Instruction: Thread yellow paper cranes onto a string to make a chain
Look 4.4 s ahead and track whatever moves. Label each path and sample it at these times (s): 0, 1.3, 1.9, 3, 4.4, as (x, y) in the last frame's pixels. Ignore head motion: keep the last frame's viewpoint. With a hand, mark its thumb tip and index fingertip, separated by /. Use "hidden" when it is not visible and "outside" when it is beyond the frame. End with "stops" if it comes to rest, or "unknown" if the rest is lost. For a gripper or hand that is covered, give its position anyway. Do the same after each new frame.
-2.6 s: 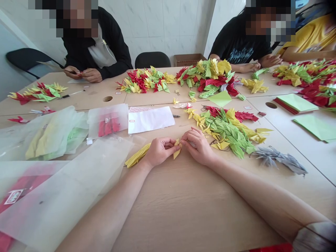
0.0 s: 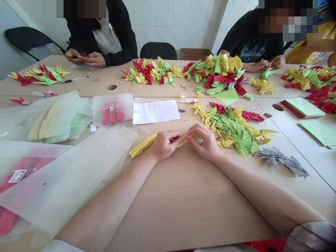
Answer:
left hand: (186, 138)/(185, 143) (185, 138)/(184, 132) (182, 135)/(184, 133) (183, 140)/(186, 140) (179, 137)/(186, 134)

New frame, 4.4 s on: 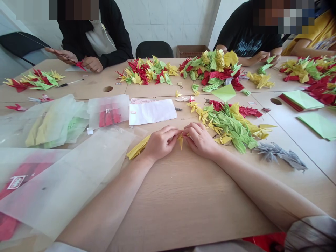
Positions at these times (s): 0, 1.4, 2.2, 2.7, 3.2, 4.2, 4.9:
yellow paper crane: (181, 140) (181, 135) (180, 134) (181, 134) (183, 134) (180, 128) (181, 131)
right hand: (186, 135)/(183, 137) (188, 133)/(187, 129) (192, 129)/(189, 124) (193, 129)/(190, 126) (184, 137)/(182, 133) (182, 136)/(185, 129) (185, 134)/(183, 125)

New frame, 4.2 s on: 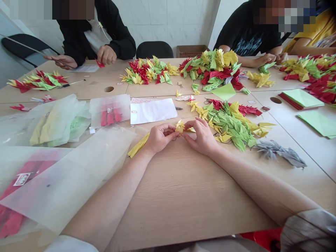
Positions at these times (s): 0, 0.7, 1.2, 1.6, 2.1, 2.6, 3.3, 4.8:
yellow paper crane chain on string: (139, 146) (139, 146) (139, 146) (139, 146) (139, 146) (139, 146) (143, 144) (166, 151)
yellow paper crane: (180, 127) (181, 130) (181, 130) (185, 132) (181, 126) (182, 129) (176, 124) (187, 125)
yellow paper crane: (191, 129) hidden hidden hidden hidden hidden (196, 127) (192, 117)
left hand: (181, 134)/(179, 132) (182, 135)/(180, 135) (178, 130)/(175, 137) (182, 135)/(180, 136) (174, 128)/(173, 131) (178, 131)/(177, 133) (173, 127)/(173, 127) (178, 139)/(183, 136)
right hand: (182, 134)/(185, 128) (185, 132)/(183, 124) (182, 138)/(178, 122) (184, 135)/(182, 138) (192, 127)/(189, 127) (189, 129)/(185, 132) (192, 129)/(194, 123) (188, 126)/(191, 131)

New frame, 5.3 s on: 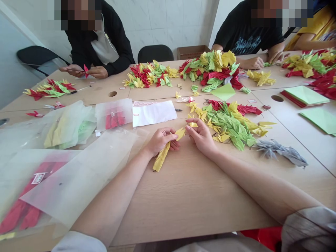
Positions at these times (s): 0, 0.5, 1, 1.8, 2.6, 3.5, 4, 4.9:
yellow paper crane chain on string: (162, 156) (164, 146) (166, 147) (173, 140) (172, 141) (174, 139) (173, 135) (173, 135)
left hand: (180, 135)/(176, 137) (174, 129)/(172, 132) (175, 130)/(181, 138) (184, 144)/(180, 145) (182, 146)/(178, 148) (184, 143)/(179, 145) (180, 137)/(173, 138) (180, 138)/(173, 141)
right hand: (186, 126)/(187, 124) (187, 130)/(191, 119) (181, 133)/(184, 133) (187, 126)/(189, 132) (186, 126)/(188, 133) (185, 128)/(188, 135) (185, 130)/(184, 132) (186, 130)/(184, 133)

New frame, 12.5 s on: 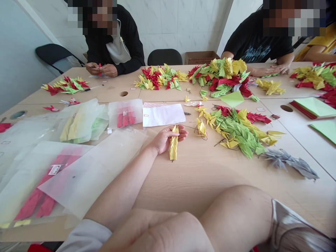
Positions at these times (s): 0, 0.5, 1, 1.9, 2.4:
yellow paper crane chain on string: (174, 143) (174, 143) (173, 147) (170, 150) (155, 134)
left hand: (179, 135)/(183, 129) (179, 135)/(183, 129) (180, 134)/(183, 129) (184, 132)/(182, 139) (166, 113)/(166, 118)

